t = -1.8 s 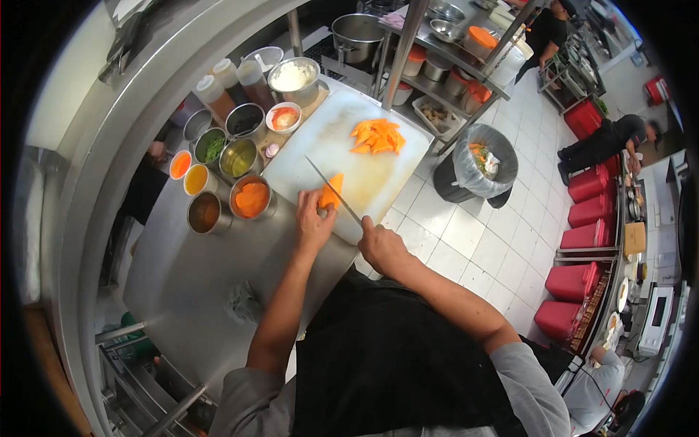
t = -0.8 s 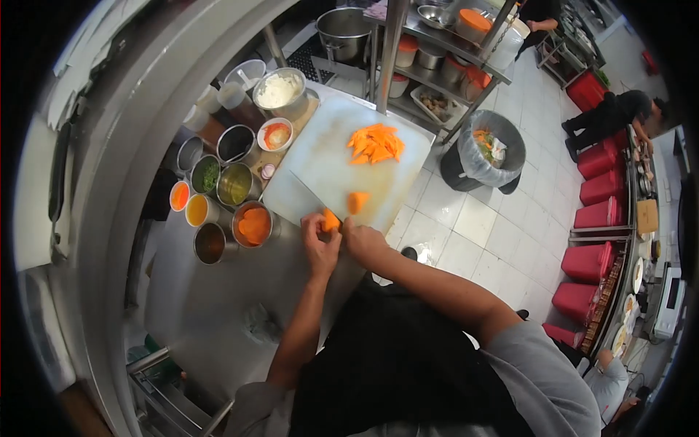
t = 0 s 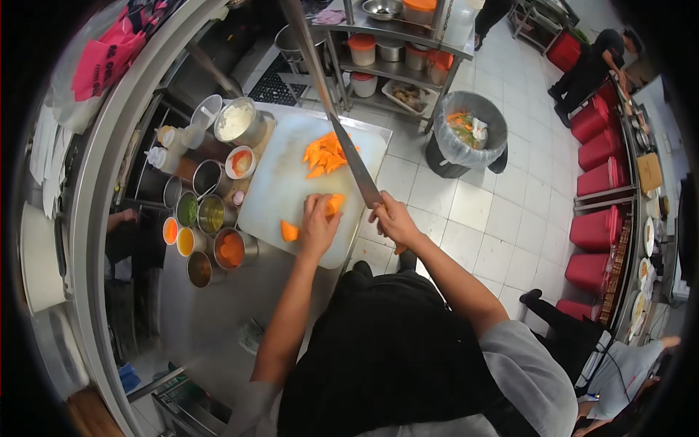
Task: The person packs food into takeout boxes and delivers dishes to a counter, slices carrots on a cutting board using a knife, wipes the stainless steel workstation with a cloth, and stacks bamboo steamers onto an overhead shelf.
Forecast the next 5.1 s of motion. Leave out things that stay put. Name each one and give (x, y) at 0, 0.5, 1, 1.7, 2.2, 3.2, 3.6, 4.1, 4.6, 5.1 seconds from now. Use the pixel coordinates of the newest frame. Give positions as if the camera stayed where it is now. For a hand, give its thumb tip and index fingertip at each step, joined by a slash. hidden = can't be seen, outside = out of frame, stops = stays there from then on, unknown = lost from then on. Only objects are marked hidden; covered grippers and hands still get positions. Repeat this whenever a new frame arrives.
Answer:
chef's knife with yellow handle: (359, 170) (352, 211) (355, 212) (356, 217) (351, 228) (336, 229) (327, 223) (328, 207) (331, 208) (333, 211)
tapered carrot piece: (334, 203) (334, 215) (332, 224) (326, 224) (318, 240) (326, 229) (327, 228) (326, 227) (327, 224) (328, 221)
left hand: (339, 215)/(331, 196) (334, 221)/(328, 212) (330, 230)/(329, 216) (329, 231)/(324, 219) (322, 244)/(312, 233) (322, 235)/(319, 227) (322, 235)/(319, 226) (325, 237)/(324, 217) (328, 228)/(319, 216) (328, 227)/(322, 218)
right hand: (375, 207)/(377, 209) (378, 242)/(383, 235) (377, 242)/(382, 235) (380, 244)/(386, 238) (382, 254)/(387, 247) (371, 264)/(373, 251) (358, 254)/(359, 244) (354, 227)/(359, 221) (360, 237)/(360, 225) (359, 240)/(360, 229)

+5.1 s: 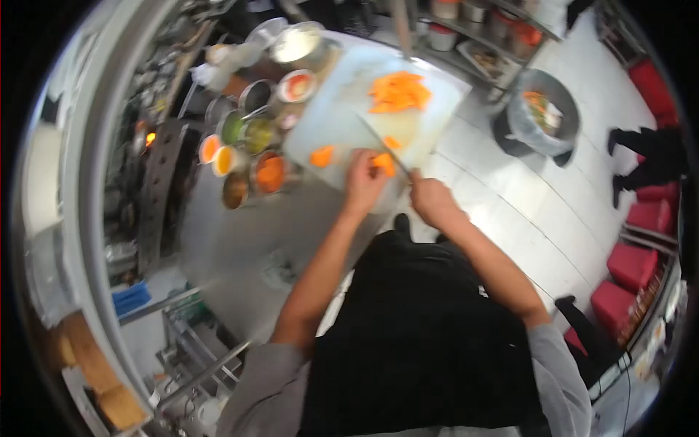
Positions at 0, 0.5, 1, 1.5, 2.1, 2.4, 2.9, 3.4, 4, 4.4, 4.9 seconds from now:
chef's knife with yellow handle: (391, 152) (380, 145) (393, 163) (410, 103) (457, 120) (427, 87) (367, 110) (370, 121) stops
tapered carrot piece: (383, 163) (385, 163) (384, 164) (372, 157) (364, 155) stops
left hand: (382, 168)/(378, 157) (380, 170)/(376, 158) (379, 169)/(376, 157) (383, 165)/(374, 140) (419, 173)/(421, 163) (417, 172)/(416, 163) (403, 167)/(397, 156) (394, 166)/(384, 155) (555, 53)/(551, 40) (507, 116)/(494, 116) (499, 138)/(488, 142)
right hand: (413, 190)/(416, 179) (407, 193)/(413, 184) (417, 208)/(422, 199) (446, 141)/(449, 134) (491, 149)/(488, 141) (467, 114)/(461, 96) (406, 127)/(392, 109) (457, 103)/(439, 83) unknown

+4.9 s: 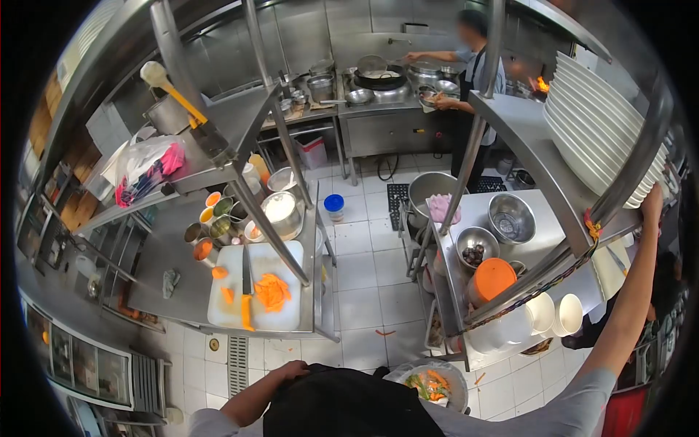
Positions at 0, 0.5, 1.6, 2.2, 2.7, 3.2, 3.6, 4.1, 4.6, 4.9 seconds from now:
chef's knife with yellow handle: (247, 283) (247, 283) (247, 283) (247, 283) (245, 277) (252, 288) (256, 316) (238, 317) (241, 319) (238, 312)
small white dish: (646, 294) (609, 365) (161, 237) (175, 238) stops
left hand: (310, 374)/(309, 369) (273, 375)/(269, 373) (167, 305)/(163, 300) (169, 302)/(166, 299) (218, 293)/(213, 283) (226, 307)/(222, 301) stops
right hand: (646, 182)/(647, 178) (601, 425)/(625, 400) (165, 242)/(165, 240) (179, 253)/(178, 246) (240, 318)/(244, 300) (253, 334)/(260, 319) (266, 344)/(268, 331) (250, 348)/(249, 331) (251, 350)/(252, 336) (247, 342)/(249, 333)

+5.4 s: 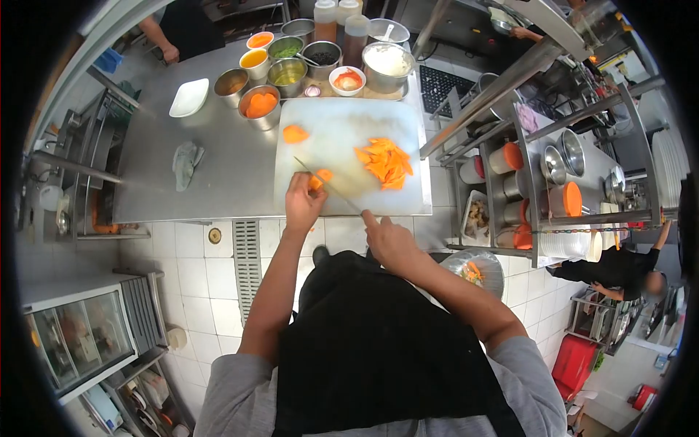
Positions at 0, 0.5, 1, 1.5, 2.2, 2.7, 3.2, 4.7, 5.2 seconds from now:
chef's knife with yellow handle: (335, 191) (341, 199) (334, 190) (363, 181) (369, 189) (351, 194) (348, 194) (349, 189) (354, 199)
left hand: (320, 187)/(315, 177) (321, 187)/(316, 179) (320, 188)/(316, 176) (321, 188)/(316, 177) (318, 184)/(333, 173) (331, 186)/(325, 174) stops
right hand: (371, 234)/(372, 216) (380, 244)/(374, 221) (372, 233)/(368, 214) (387, 225)/(387, 211) (390, 236)/(392, 229) (380, 239)/(381, 217) (382, 242)/(382, 223) (385, 235)/(382, 210) (391, 248)/(387, 222)

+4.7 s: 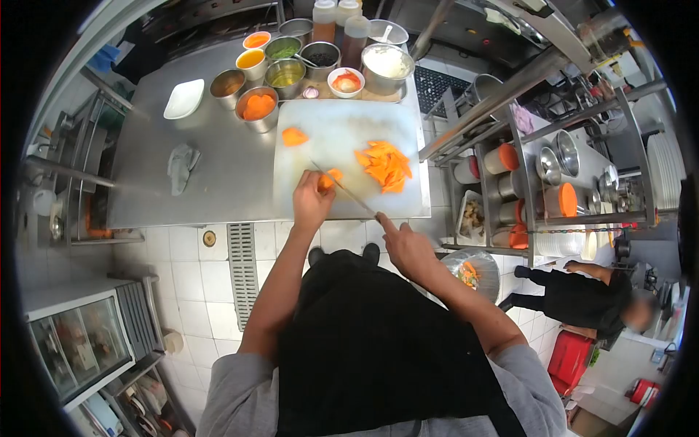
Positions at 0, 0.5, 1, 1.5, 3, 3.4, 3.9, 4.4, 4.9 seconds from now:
chef's knife with yellow handle: (351, 193) (355, 203) (355, 203) (361, 193) (365, 204) (358, 201) (359, 201) (361, 209) (361, 208)
right hand: (387, 239)/(384, 214) (393, 251)/(388, 226) (391, 249)/(386, 226) (389, 237)/(387, 217) (397, 238)/(402, 231) (388, 233)/(394, 227) stops

